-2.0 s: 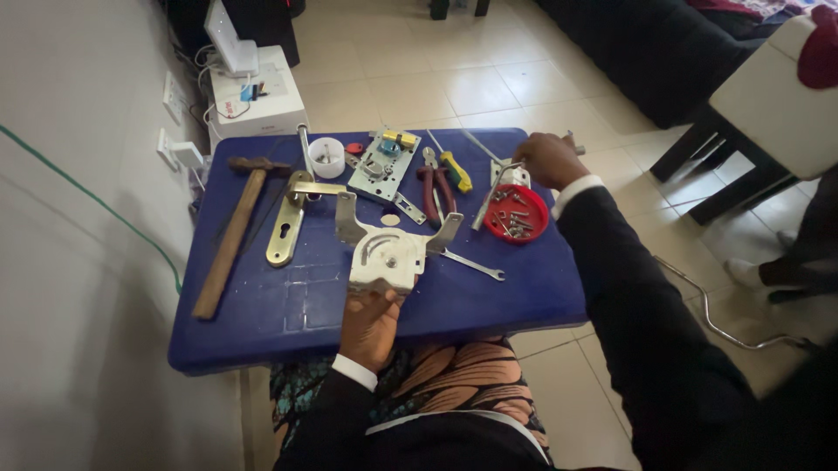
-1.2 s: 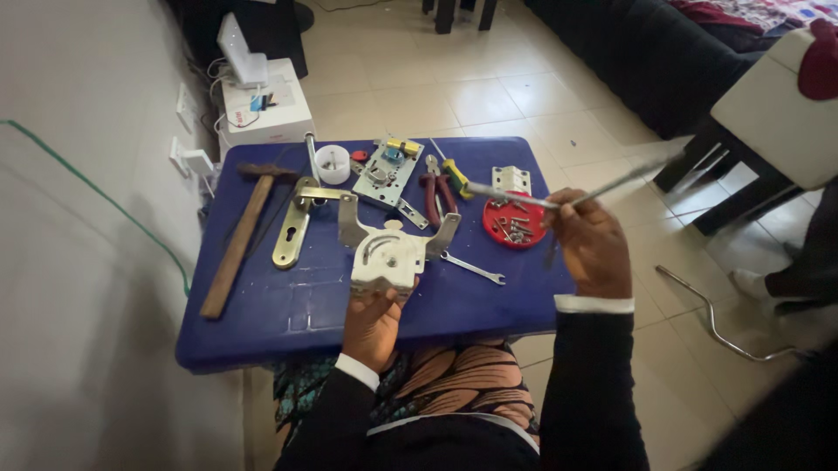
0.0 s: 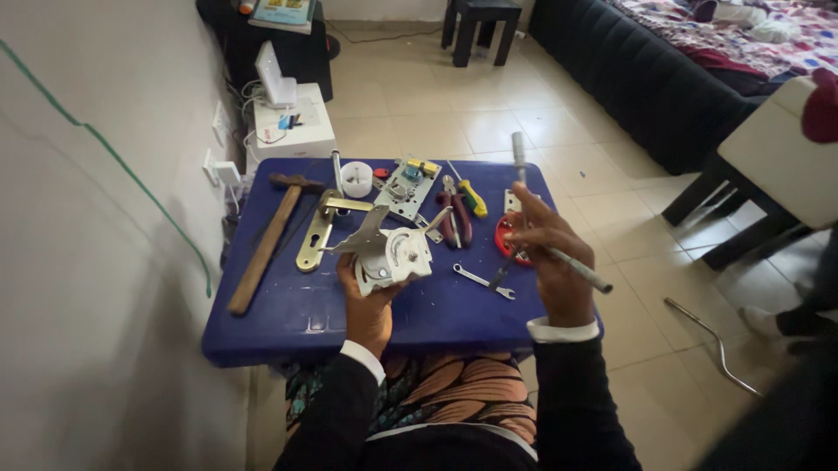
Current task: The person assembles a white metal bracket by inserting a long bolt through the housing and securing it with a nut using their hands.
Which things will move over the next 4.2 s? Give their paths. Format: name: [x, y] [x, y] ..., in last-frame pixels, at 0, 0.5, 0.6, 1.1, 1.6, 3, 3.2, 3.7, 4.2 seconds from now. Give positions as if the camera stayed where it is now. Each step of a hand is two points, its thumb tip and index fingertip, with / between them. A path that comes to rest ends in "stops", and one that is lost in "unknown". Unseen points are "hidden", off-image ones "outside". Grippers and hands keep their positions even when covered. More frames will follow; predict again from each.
Y-shaped socket wrench: [529, 235] [571, 225] [557, 240] [526, 256] [522, 271] [521, 276] [522, 276] [518, 270] [518, 265]
left hand: [408, 284]/[359, 243] [410, 287]/[371, 247] [409, 286]/[368, 245] [406, 287]/[367, 245] [405, 288]/[366, 246] [414, 291]/[379, 245] stops
right hand: [520, 235]/[510, 240] [566, 216]/[558, 202] [542, 226]/[528, 232] [521, 264]/[502, 242] [512, 281]/[512, 270] [512, 278]/[513, 279] [515, 284]/[515, 287] [507, 273]/[507, 282] [518, 281]/[518, 291]

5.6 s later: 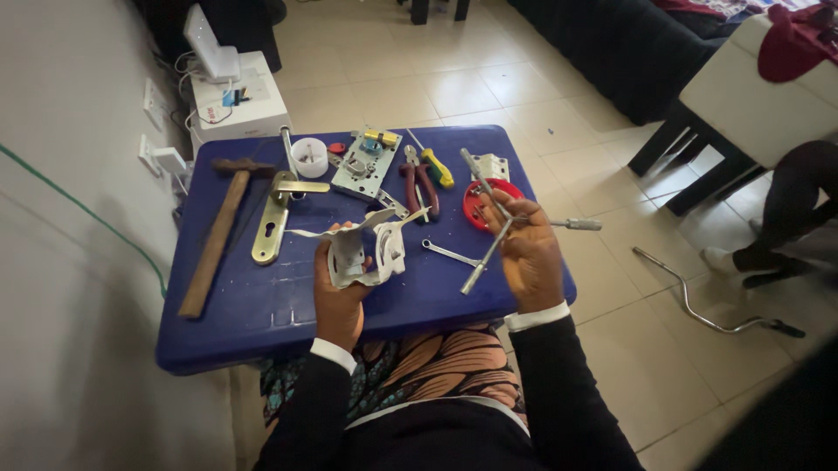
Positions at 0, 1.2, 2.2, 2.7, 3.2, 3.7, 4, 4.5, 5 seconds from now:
white metal bracket: [365, 250] [365, 252] [364, 253] [365, 254] [363, 253] [363, 251] [352, 249] [343, 249] [338, 255]
Y-shaped socket wrench: [511, 220] [503, 233] [494, 247] [495, 249] [491, 246] [489, 248] [468, 238] [470, 224] [461, 243]
left hand: [379, 270]/[341, 229] [379, 271]/[343, 231] [382, 272]/[343, 232] [383, 274]/[343, 231] [388, 279]/[344, 235] [386, 274]/[349, 230] [369, 271]/[334, 232] [365, 267]/[323, 234] [369, 278]/[319, 239]
right hand: [502, 248]/[513, 205] [489, 236]/[495, 206] [485, 256]/[467, 248] [477, 258]/[469, 250] [465, 257]/[464, 251] [456, 257]/[464, 251] [437, 246]/[445, 242] [464, 233]/[457, 231] [481, 216]/[481, 209]

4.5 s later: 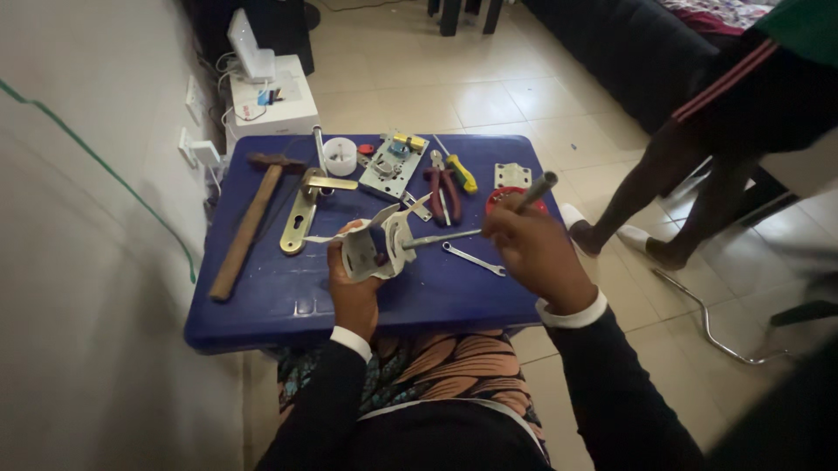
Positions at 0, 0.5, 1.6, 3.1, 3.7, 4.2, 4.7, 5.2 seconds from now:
white metal bracket: [377, 243] [372, 249] [350, 252] stops
Y-shaped socket wrench: [504, 228] [494, 246] [474, 270] [460, 248] [471, 264] [472, 267] [463, 250] [464, 266]
left hand: [396, 262]/[359, 227] [400, 273]/[355, 232] [374, 276]/[331, 233] [350, 263]/[323, 233] [360, 270]/[324, 232] [364, 274]/[328, 231] [352, 264]/[322, 231] [353, 263]/[323, 232]
right hand: [497, 236]/[490, 234] [516, 220]/[516, 214] [469, 272]/[489, 183] [473, 260]/[451, 229] [478, 259]/[499, 248] [472, 265]/[473, 249] [483, 263]/[462, 250] [465, 274]/[460, 262]

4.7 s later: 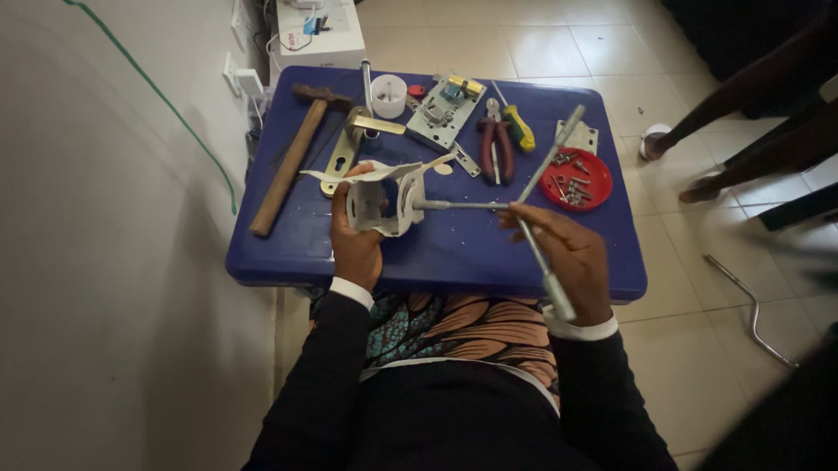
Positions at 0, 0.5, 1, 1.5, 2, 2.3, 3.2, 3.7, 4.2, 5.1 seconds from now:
Y-shaped socket wrench: [516, 207] [514, 224] [514, 218] [517, 223] [514, 210] [513, 224] [518, 215] [523, 221] [515, 211] [518, 221]
right hand: [536, 223]/[514, 206] [514, 233]/[511, 219] [525, 227]/[516, 224] [519, 233]/[524, 213] [527, 228]/[519, 214] [514, 231]/[515, 216] [519, 224]/[517, 204] [525, 224]/[521, 222] [516, 224]/[517, 202] [517, 229]/[522, 215]

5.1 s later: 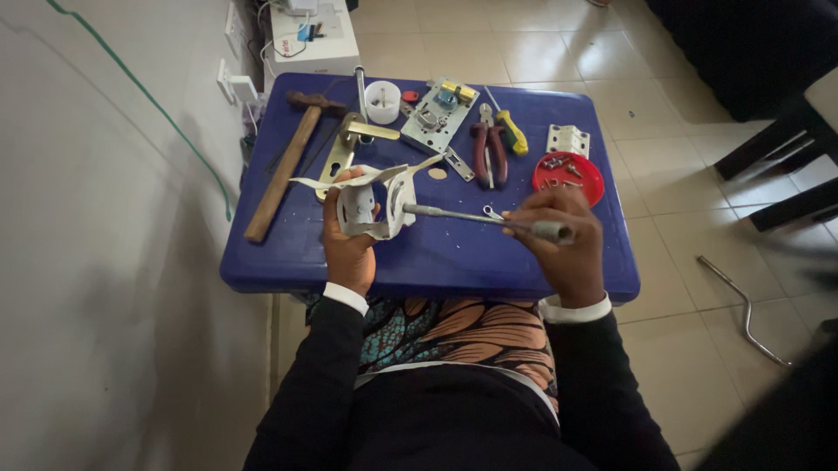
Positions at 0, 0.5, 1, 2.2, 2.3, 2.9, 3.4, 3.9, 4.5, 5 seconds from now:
Y-shaped socket wrench: [508, 222] [507, 220] [505, 232] [515, 218] [517, 218] [529, 231] [481, 216] [477, 206] stops
left hand: [389, 222]/[349, 176] [387, 221]/[350, 176] [390, 222]/[351, 177] [402, 230]/[363, 178] [400, 229]/[362, 178] [390, 218]/[356, 176] [389, 222]/[353, 174] [386, 226]/[350, 176] [391, 224]/[354, 175] [402, 228]/[369, 177]
right hand: [507, 230]/[511, 217] [509, 228]/[507, 213] [502, 238]/[501, 223] [517, 226]/[522, 204] [519, 228]/[520, 208] [527, 239]/[522, 225] [478, 224]/[471, 211] [475, 211]/[473, 200] outside/[571, 448] [422, 216]/[423, 232]

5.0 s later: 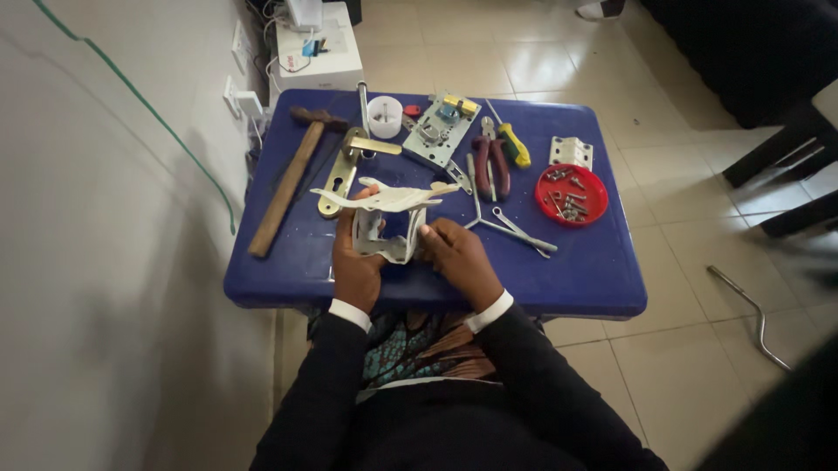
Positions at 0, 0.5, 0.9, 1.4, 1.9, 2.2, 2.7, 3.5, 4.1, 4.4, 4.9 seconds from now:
small metal bolt: [423, 232] [425, 237] [426, 238] [426, 239] [425, 240] [428, 240] [430, 240] [435, 244] [421, 272] [429, 270] [583, 246]
right hand: [424, 231]/[426, 247] [423, 237]/[429, 234] [426, 244]/[429, 233] [429, 249]/[430, 234] [431, 251]/[431, 234] [434, 248]/[432, 225] [446, 245]/[444, 220] [443, 243]/[440, 223] [423, 282]/[424, 265] [431, 275]/[437, 266] [583, 248]/[590, 241]

